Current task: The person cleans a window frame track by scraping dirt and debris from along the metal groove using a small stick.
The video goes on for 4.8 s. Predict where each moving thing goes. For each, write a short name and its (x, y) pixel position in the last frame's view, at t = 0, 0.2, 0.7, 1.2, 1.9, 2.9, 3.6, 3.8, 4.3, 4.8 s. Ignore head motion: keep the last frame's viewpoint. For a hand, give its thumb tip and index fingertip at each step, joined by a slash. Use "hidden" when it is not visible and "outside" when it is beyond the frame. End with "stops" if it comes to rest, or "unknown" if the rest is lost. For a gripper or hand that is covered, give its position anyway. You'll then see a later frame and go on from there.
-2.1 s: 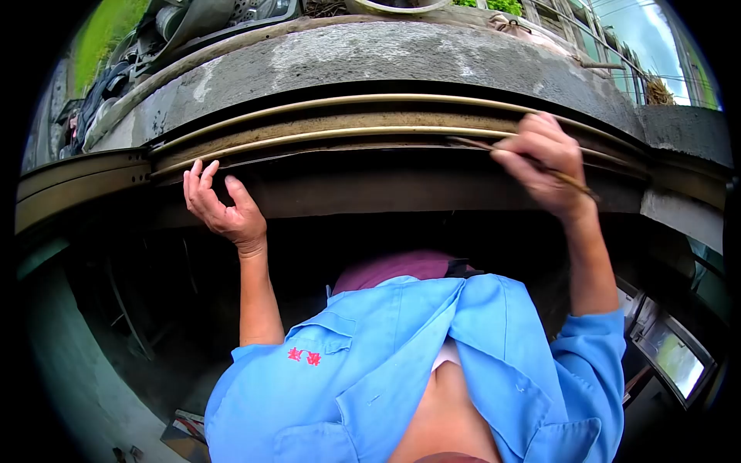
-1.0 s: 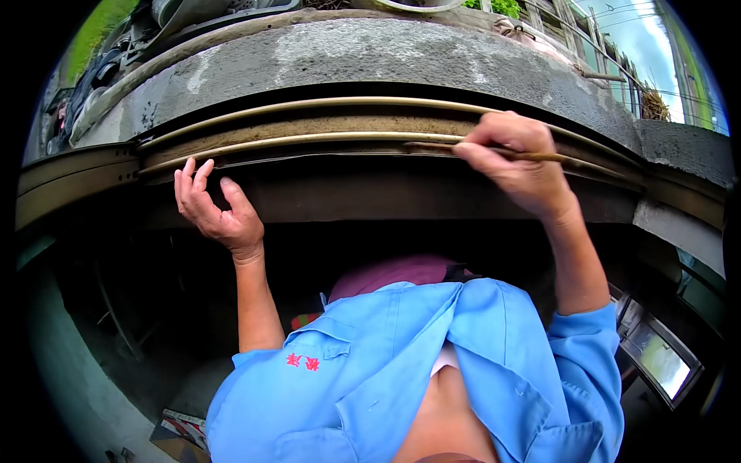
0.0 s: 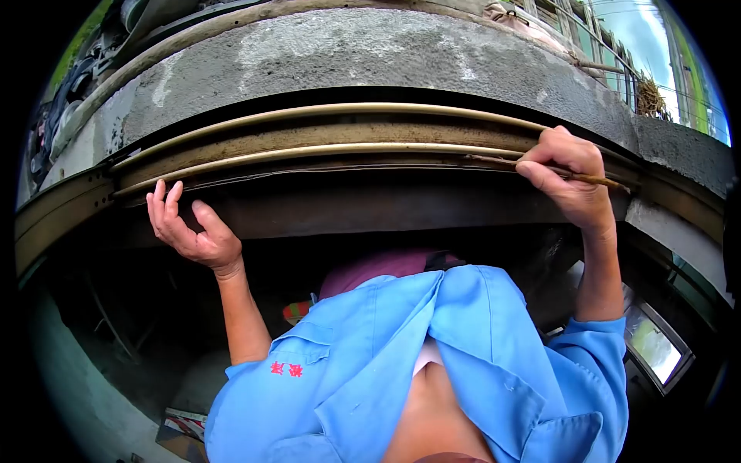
thin brown wooden stick: (552, 171) (515, 172) (531, 174) (554, 177) (244, 150) (430, 182) (432, 189) (352, 214) (322, 175) (154, 133)
left hand: (195, 202)/(178, 180) (194, 202)/(177, 179) (192, 198)/(177, 177) (191, 201)/(176, 180) (186, 204)/(167, 189) (179, 208)/(162, 198) (183, 204)/(167, 193) (184, 201)/(168, 191) (185, 201)/(164, 189) (181, 203)/(154, 197)
right hand: (519, 167)/(531, 169) (485, 171)/(500, 172) (502, 172)/(516, 173) (525, 177)/(540, 179) (228, 160)/(245, 153) (401, 175)/(414, 177) (397, 178)/(408, 183) (318, 188)/(340, 196) (295, 176)/(307, 174) (143, 160)/(156, 145)

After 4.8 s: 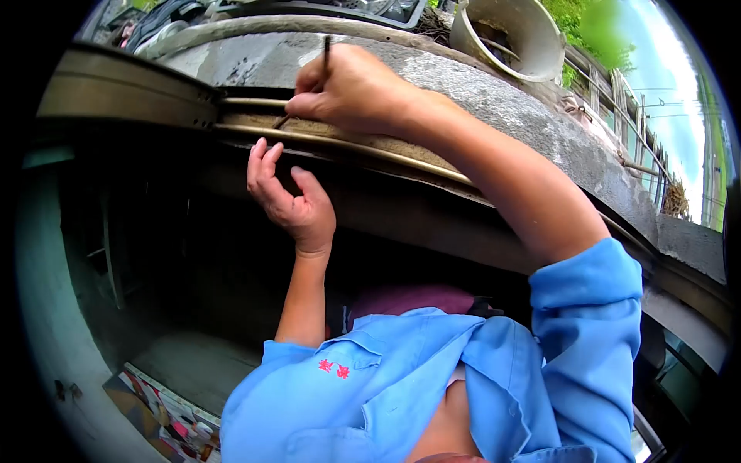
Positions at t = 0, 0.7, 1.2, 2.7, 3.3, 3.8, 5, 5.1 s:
thin brown wooden stick: (313, 88) (406, 139) (429, 153) (369, 140) (304, 111) (340, 136) (315, 120) (278, 105)
left hand: (294, 167)/(276, 145) (296, 171)/(284, 150) (301, 175)/(290, 154) (310, 172)/(309, 154) (309, 172)/(309, 153) (308, 168)/(306, 147) (307, 166)/(301, 145) (306, 165)/(300, 143)
right hand: (292, 104)/(305, 100) (384, 141)/(402, 138) (398, 153)/(404, 143) (338, 143)/(347, 131) (299, 122)/(303, 110) (313, 138)/(322, 127) (316, 127)/(312, 120) (279, 110)/(284, 100)

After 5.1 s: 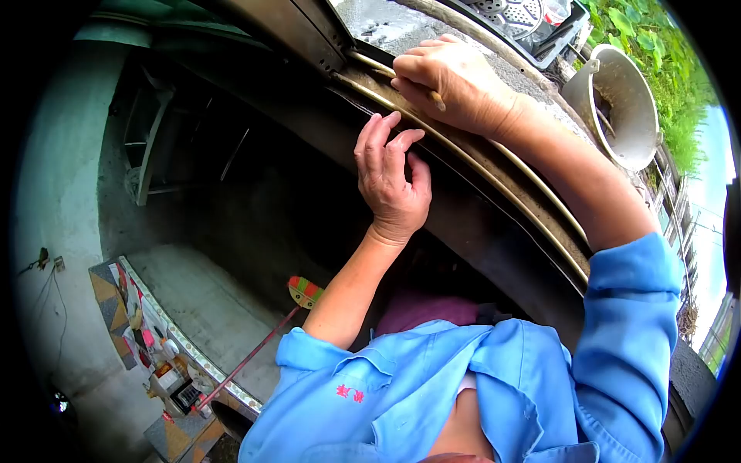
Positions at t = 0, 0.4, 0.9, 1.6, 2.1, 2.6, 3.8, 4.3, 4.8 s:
thin brown wooden stick: (411, 84) (408, 79) (461, 118) (462, 132) (492, 149) (560, 206) (534, 197) (501, 170) (518, 209)
left hand: (410, 153)/(416, 131) (409, 153)/(417, 131) (408, 152)/(414, 130) (401, 154)/(408, 129) (402, 152)/(405, 125) (403, 153)/(406, 125) (400, 154)/(404, 128) (394, 154)/(401, 126) unknown
right hand: (409, 90)/(420, 84) (400, 82)/(418, 78) (451, 109)/(462, 109) (458, 144)/(472, 136) (485, 152)/(496, 148) (536, 206)/(544, 198) (500, 182)/(515, 177) (497, 185)/(504, 174) (503, 194)/(512, 182)

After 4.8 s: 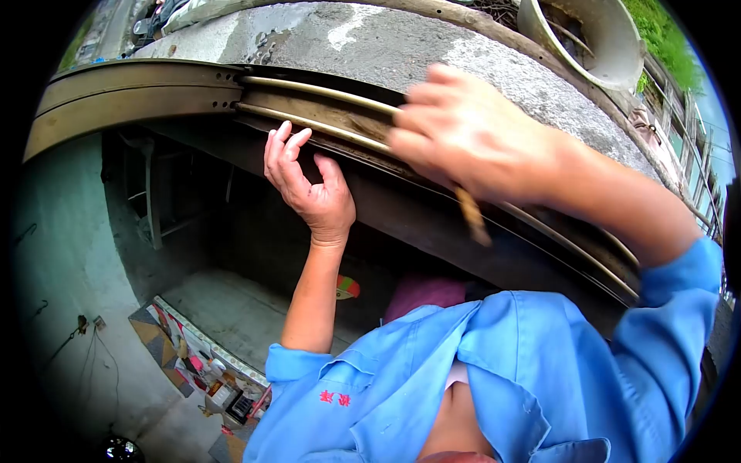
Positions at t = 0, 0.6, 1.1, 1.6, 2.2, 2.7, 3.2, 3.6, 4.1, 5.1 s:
thin brown wooden stick: (446, 179) (435, 161) (462, 189) (491, 195) (428, 142) (555, 231) (536, 233) (631, 257) (564, 202) (620, 254)
right hand: (424, 166)/(429, 151) (425, 169)/(429, 155) (437, 177)/(436, 164) (459, 182)/(470, 174) (429, 158)/(441, 141) (517, 215)/(529, 201) (513, 218)/(519, 205) (603, 256)/(617, 254) (539, 202)/(560, 199) (597, 239)/(600, 239)

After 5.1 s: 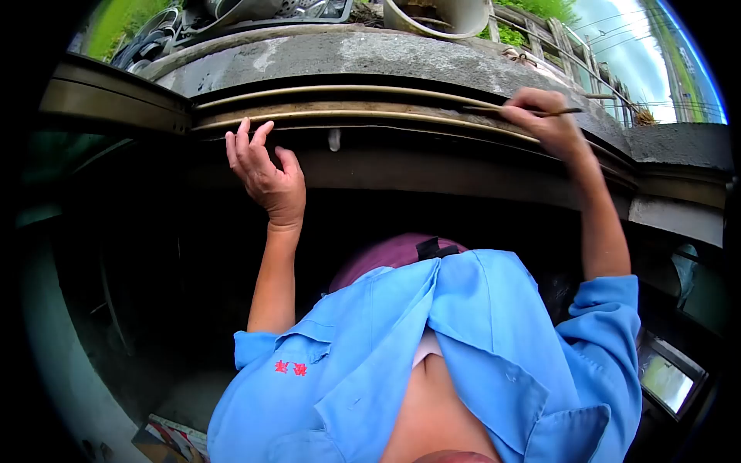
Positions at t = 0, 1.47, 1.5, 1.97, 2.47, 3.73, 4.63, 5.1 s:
thin brown wooden stick: (524, 112) (434, 97) (451, 97) (419, 95) (408, 98) (409, 96) (332, 87) (359, 86)
left hand: (277, 146)/(269, 123) (233, 147)/(228, 125) stops
right hand: (499, 112)/(504, 116) (413, 101)/(421, 106) (418, 102)/(426, 107) (395, 98)/(405, 103) (388, 100)/(398, 106) (394, 98)/(406, 105) (309, 93)/(321, 98) (328, 96)/(342, 101)

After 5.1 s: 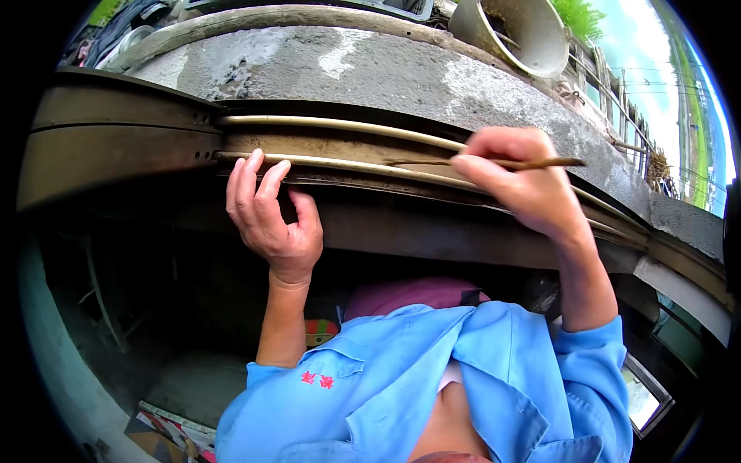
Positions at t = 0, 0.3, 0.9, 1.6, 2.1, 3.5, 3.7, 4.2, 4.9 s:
thin brown wooden stick: (489, 163) (496, 168) (302, 138) hidden hidden (618, 226) (574, 212) (650, 242) (658, 225)
left hand: (286, 186)/(283, 161) (287, 185)/(279, 158) (277, 179)/(268, 160) (277, 186)/(275, 169) (270, 182)/(273, 161) (295, 130)/(275, 109) (307, 132)/(286, 111) (281, 123)/(266, 107) (273, 121)/(254, 105)
right hand: (448, 162)/(458, 167) (458, 165)/(467, 174) (301, 130)/(316, 129) (603, 213)/(601, 213) (393, 138)/(404, 138) (612, 222)/(613, 222) (578, 206)/(580, 205) (645, 238)/(644, 237) (654, 220)/(649, 232)

